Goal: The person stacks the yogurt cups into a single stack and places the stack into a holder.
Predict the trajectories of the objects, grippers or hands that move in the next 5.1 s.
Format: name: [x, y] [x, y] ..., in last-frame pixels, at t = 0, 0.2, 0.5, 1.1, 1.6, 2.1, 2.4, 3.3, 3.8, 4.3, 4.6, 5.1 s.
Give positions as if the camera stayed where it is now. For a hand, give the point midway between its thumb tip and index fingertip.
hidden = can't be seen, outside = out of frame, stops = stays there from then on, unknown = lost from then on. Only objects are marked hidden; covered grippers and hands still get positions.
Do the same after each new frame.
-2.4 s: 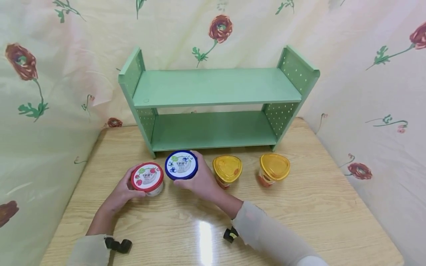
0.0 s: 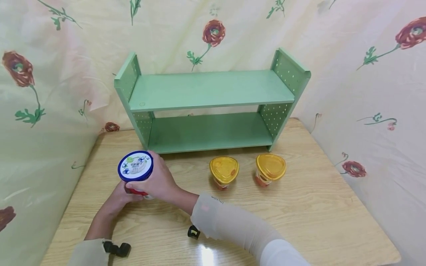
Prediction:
yellow-lidded peach yogurt cup: [224, 172] [224, 172] [224, 172] [224, 172] [224, 172] [224, 172] [224, 172] [223, 173] [223, 172] [221, 162] [214, 158] [194, 148]
right hand: [144, 166] [144, 166] [151, 163] [175, 170] [201, 166] [228, 161] [231, 165] [230, 170] [229, 168] [228, 158] [221, 153] [200, 142]

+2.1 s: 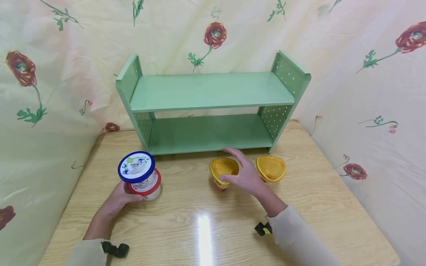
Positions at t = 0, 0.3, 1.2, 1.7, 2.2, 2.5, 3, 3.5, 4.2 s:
yellow-lidded peach yogurt cup: [224, 174] [224, 174] [223, 174] [223, 173] [221, 163] [215, 159] [195, 149] [168, 143] [135, 146]
right hand: [228, 162] [231, 166] [230, 171] [229, 169] [228, 159] [221, 154] [200, 143] [173, 135] [139, 136]

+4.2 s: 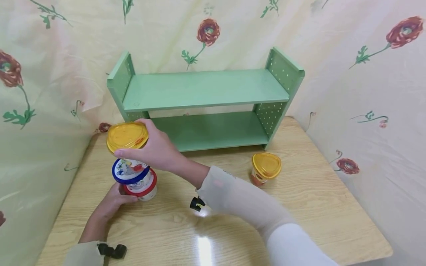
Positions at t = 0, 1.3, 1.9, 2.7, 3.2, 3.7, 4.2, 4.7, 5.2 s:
yellow-lidded peach yogurt cup: [130, 146] [120, 153] stops
right hand: [133, 136] [124, 142] [151, 147] [253, 147] [277, 157] [275, 163] stops

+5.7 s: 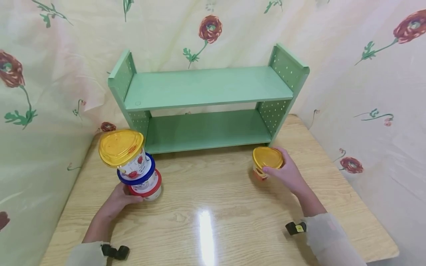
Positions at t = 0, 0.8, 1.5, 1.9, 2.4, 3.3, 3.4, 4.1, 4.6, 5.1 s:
yellow-lidded peach yogurt cup: [267, 163] [181, 122] [103, 112] [106, 118] [106, 119] [107, 121] [107, 121] [109, 120] [112, 118] [116, 116]
right hand: [274, 157] [184, 108] [97, 92] [100, 101] [102, 97] [257, 77] [288, 67] [298, 88] stops

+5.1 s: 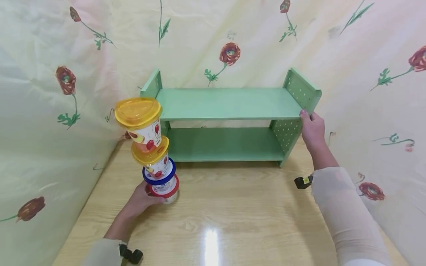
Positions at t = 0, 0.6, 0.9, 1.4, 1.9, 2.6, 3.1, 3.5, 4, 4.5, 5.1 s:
red-lidded yogurt cup: [166, 192] [177, 187] [184, 184] [195, 178] [210, 172] [220, 164] [221, 157] [222, 152] [222, 145] [227, 134] [228, 114]
blue-lidded yogurt cup: [160, 180] [174, 174] [181, 171] [194, 164] [210, 157] [221, 146] [223, 137] [224, 131] [224, 120] [229, 107] [231, 84]
yellow-lidded peach yogurt cup: [152, 159] [169, 152] [177, 149] [192, 141] [209, 132] [223, 117] [226, 107] [227, 96] [227, 83] [234, 64] [237, 34]
yellow-lidded peach yogurt cup: [141, 124] [162, 118] [170, 114] [190, 102] [208, 88] [226, 70] [233, 53] [232, 37] [234, 23] [239, 17] hidden
left hand: [170, 185] [183, 179] [189, 177] [201, 171] [216, 164] [228, 154] [229, 146] [230, 141] [231, 133] [235, 121] [237, 101]

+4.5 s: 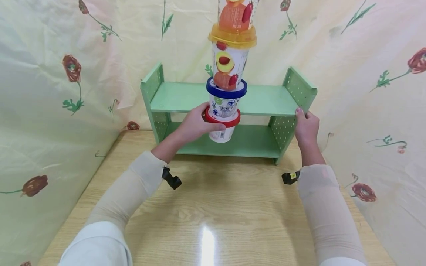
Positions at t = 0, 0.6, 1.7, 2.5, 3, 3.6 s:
red-lidded yogurt cup: [222, 126] [223, 107] [226, 96] [224, 93] stops
blue-lidded yogurt cup: [225, 100] [227, 78] [229, 66] stops
yellow-lidded peach yogurt cup: [230, 58] [234, 29] [234, 23] stops
yellow-lidded peach yogurt cup: [237, 13] hidden outside outside stops
left hand: [230, 114] [233, 95] [236, 83] [233, 80] [233, 77] [212, 94]

